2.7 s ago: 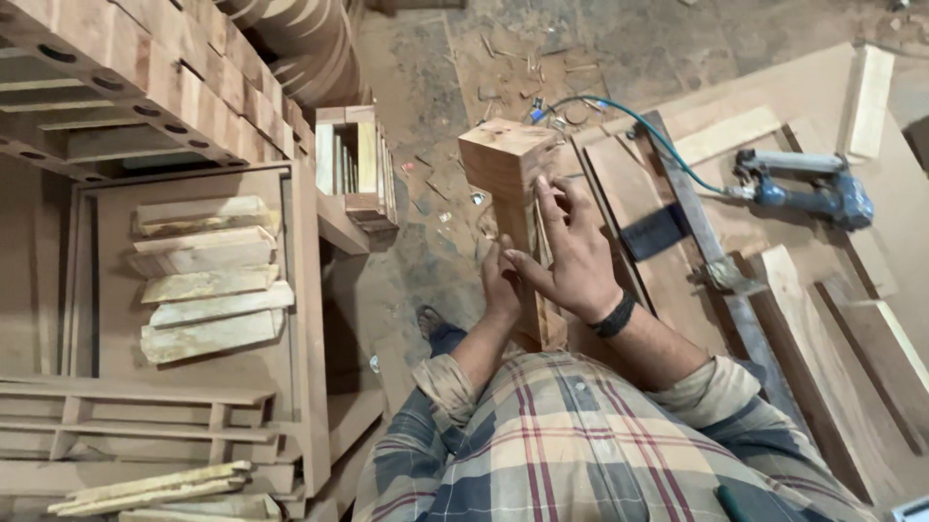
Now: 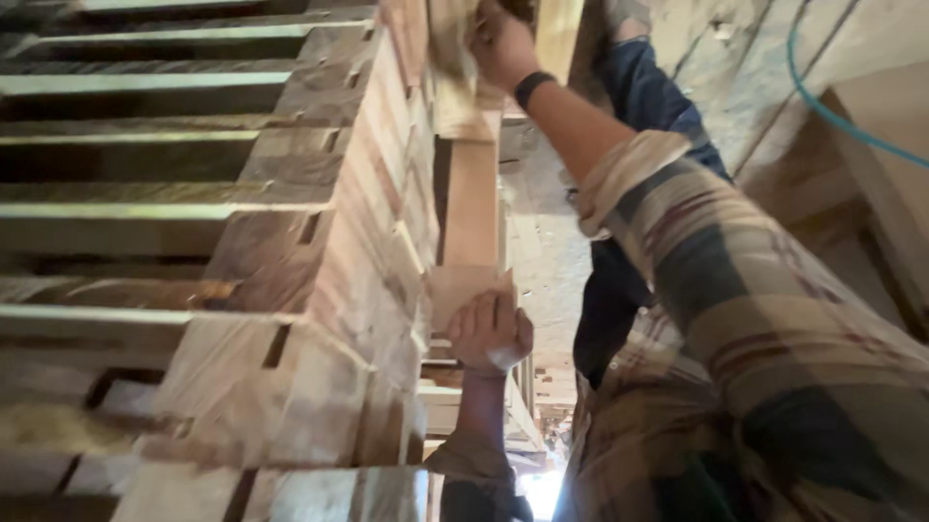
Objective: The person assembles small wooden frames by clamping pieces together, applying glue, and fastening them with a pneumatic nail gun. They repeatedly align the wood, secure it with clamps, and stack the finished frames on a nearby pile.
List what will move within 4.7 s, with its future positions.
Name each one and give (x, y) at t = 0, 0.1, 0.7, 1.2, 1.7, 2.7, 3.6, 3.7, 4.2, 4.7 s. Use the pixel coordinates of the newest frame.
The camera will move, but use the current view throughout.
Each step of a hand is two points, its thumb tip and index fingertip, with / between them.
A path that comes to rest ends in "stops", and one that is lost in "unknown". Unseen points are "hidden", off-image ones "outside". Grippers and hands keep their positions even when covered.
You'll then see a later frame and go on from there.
assembled wooden frame: (469, 218) (472, 217) (477, 218) (528, 229) stops
pale wooden slat with tapered ends: hidden hidden hidden hidden hidden (438, 468) outside (818, 521) (917, 498) (922, 490)
left hand: (517, 305)/(505, 291) (517, 307)/(506, 291) (529, 312)/(514, 296) (572, 340)/(554, 316) (534, 356)/(512, 334) (443, 410)/(409, 393) (731, 431)/(745, 418) (770, 426)/(781, 415) (878, 401)/(912, 395) (879, 380)/(888, 371)

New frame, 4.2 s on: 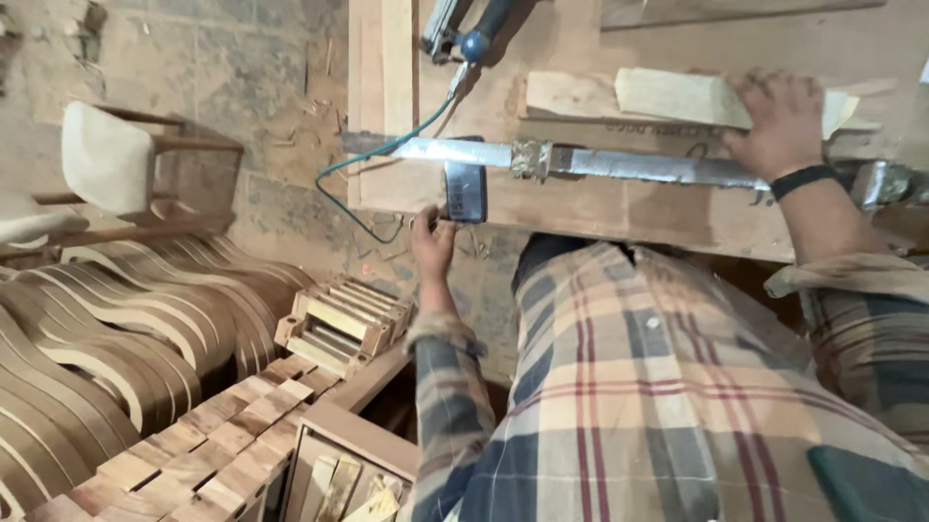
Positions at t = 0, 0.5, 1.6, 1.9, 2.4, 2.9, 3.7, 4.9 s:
pair of slotted wooden blocks: hidden hidden hidden hidden (860, 265) (669, 228) (705, 217) (705, 217)
left hand: (457, 218)/(440, 202) (458, 211)/(452, 205) (623, 162)/(632, 93) (634, 158)/(642, 87) (664, 231)/(675, 207) (627, 261)/(636, 190) (659, 223)/(684, 190) (664, 241)/(675, 183)
right hand: (728, 131)/(740, 82) (752, 151)/(760, 98) unknown

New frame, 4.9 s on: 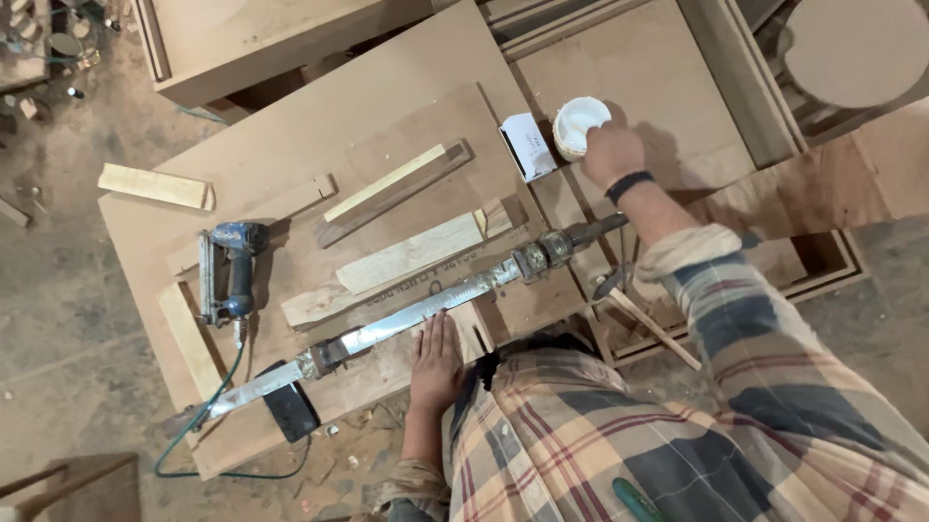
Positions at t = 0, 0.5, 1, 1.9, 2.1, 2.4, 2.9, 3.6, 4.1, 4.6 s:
flat wooden glue stick: hidden (626, 158) (512, 343) (443, 406) (438, 404) (437, 409) (436, 404) (437, 394) (438, 401) (437, 407)
left hand: (469, 360)/(445, 317) (475, 360)/(446, 312) (439, 329)/(426, 290) (444, 322)/(434, 283) stops
right hand: (600, 155)/(604, 145) (638, 181)/(634, 174) (539, 358)/(536, 346) (474, 423)/(475, 400) (471, 417)/(472, 395) (467, 414)/(469, 390) (471, 425)/(469, 399) (475, 419)/(473, 391) (472, 416)/(471, 388) (484, 427)/(477, 398)

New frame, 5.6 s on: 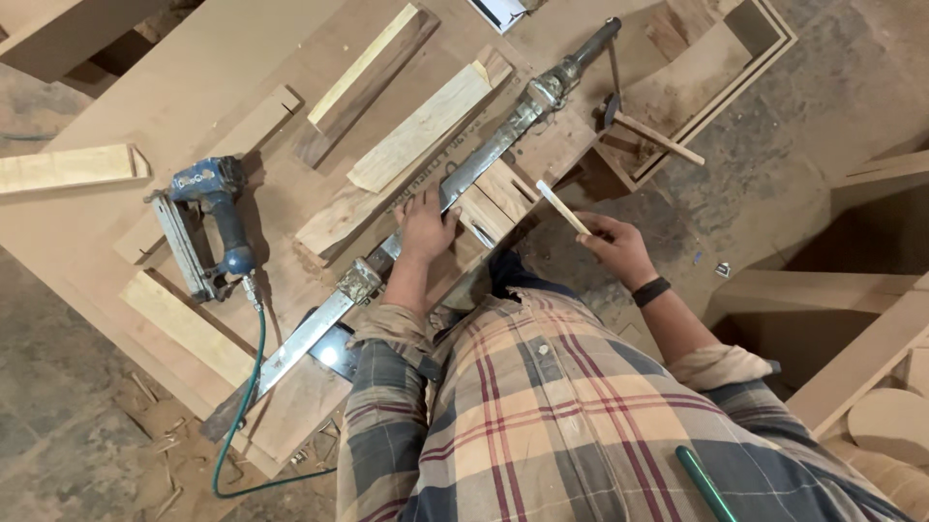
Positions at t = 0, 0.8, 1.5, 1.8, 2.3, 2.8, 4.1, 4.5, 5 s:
flat wooden glue stick: (566, 212) (546, 209) (545, 209) (546, 213) (542, 205) (554, 210) (575, 208) (576, 225) (545, 202)
left hand: (461, 207)/(435, 175) (460, 209)/(436, 177) (460, 207)/(436, 177) (461, 211)/(472, 183) (497, 218)/(490, 192) (495, 217)/(489, 191) (494, 216)/(492, 186) (489, 209)/(492, 183) (487, 212)/(493, 183)

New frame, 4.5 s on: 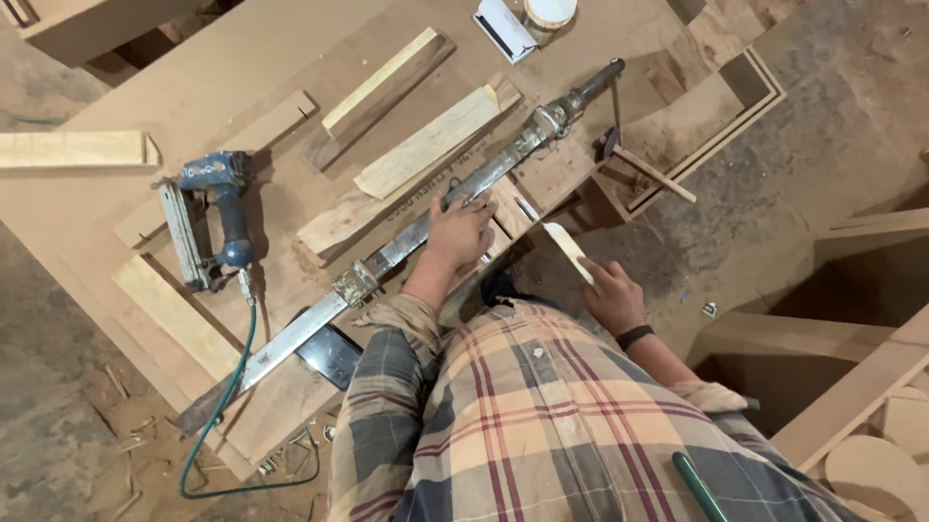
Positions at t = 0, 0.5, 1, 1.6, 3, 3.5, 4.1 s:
flat wooden glue stick: (572, 254) (544, 229) (544, 227) (548, 233) (613, 56) (565, 11) (565, 11)
left hand: (488, 231)/(493, 206) (486, 234)/(494, 206) (488, 235)/(494, 206) (489, 236)/(494, 204) (472, 279)/(431, 212) (464, 285)/(406, 230) (467, 287)/(403, 229)
right hand: (576, 271)/(571, 246) (566, 261)/(560, 242) (569, 258)/(562, 247) (567, 258)/(564, 239) (610, 93)/(611, 70) (558, 67)/(557, 46) (521, 235)/(500, 231)

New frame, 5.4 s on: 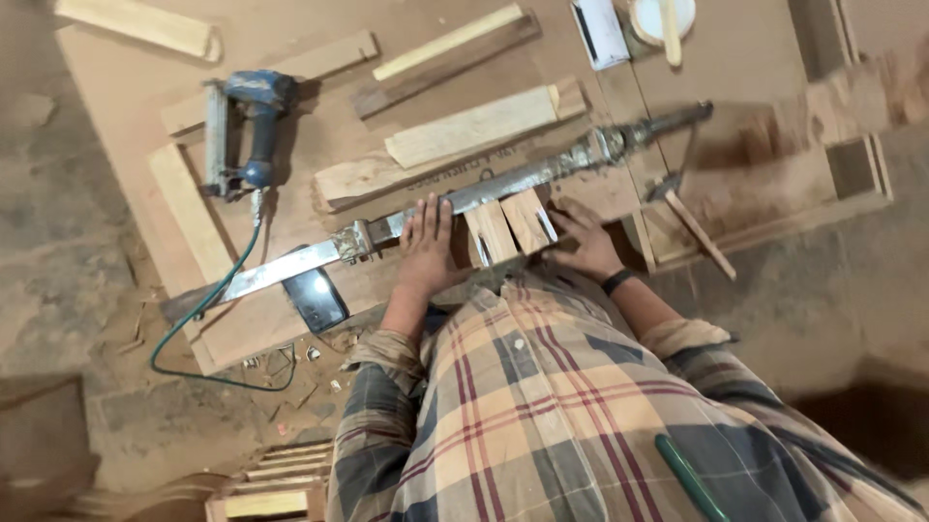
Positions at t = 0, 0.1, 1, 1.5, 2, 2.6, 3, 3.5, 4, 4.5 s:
pale wooden slat with tapered ends: (475, 126) (475, 126) (475, 126) (475, 126) (475, 126) (475, 126) (475, 126) (475, 126) (473, 124) (501, 185)
left hand: (471, 277)/(443, 201) (468, 275)/(445, 203) (471, 276)/(455, 204) (473, 271)/(475, 203) (475, 274)/(477, 202) (486, 262)/(477, 199) (485, 266)/(475, 199) (475, 263)/(470, 201) (445, 189)/(435, 150) (468, 199)/(490, 205)
right hand: (543, 257)/(550, 210) (546, 256)/(559, 212) (518, 290)/(523, 250) (492, 291)/(492, 235) (502, 288)/(500, 231) (513, 296)/(502, 256) (515, 304)/(507, 265) (552, 274)/(554, 267) (587, 214)/(591, 218) (552, 202)/(558, 162)

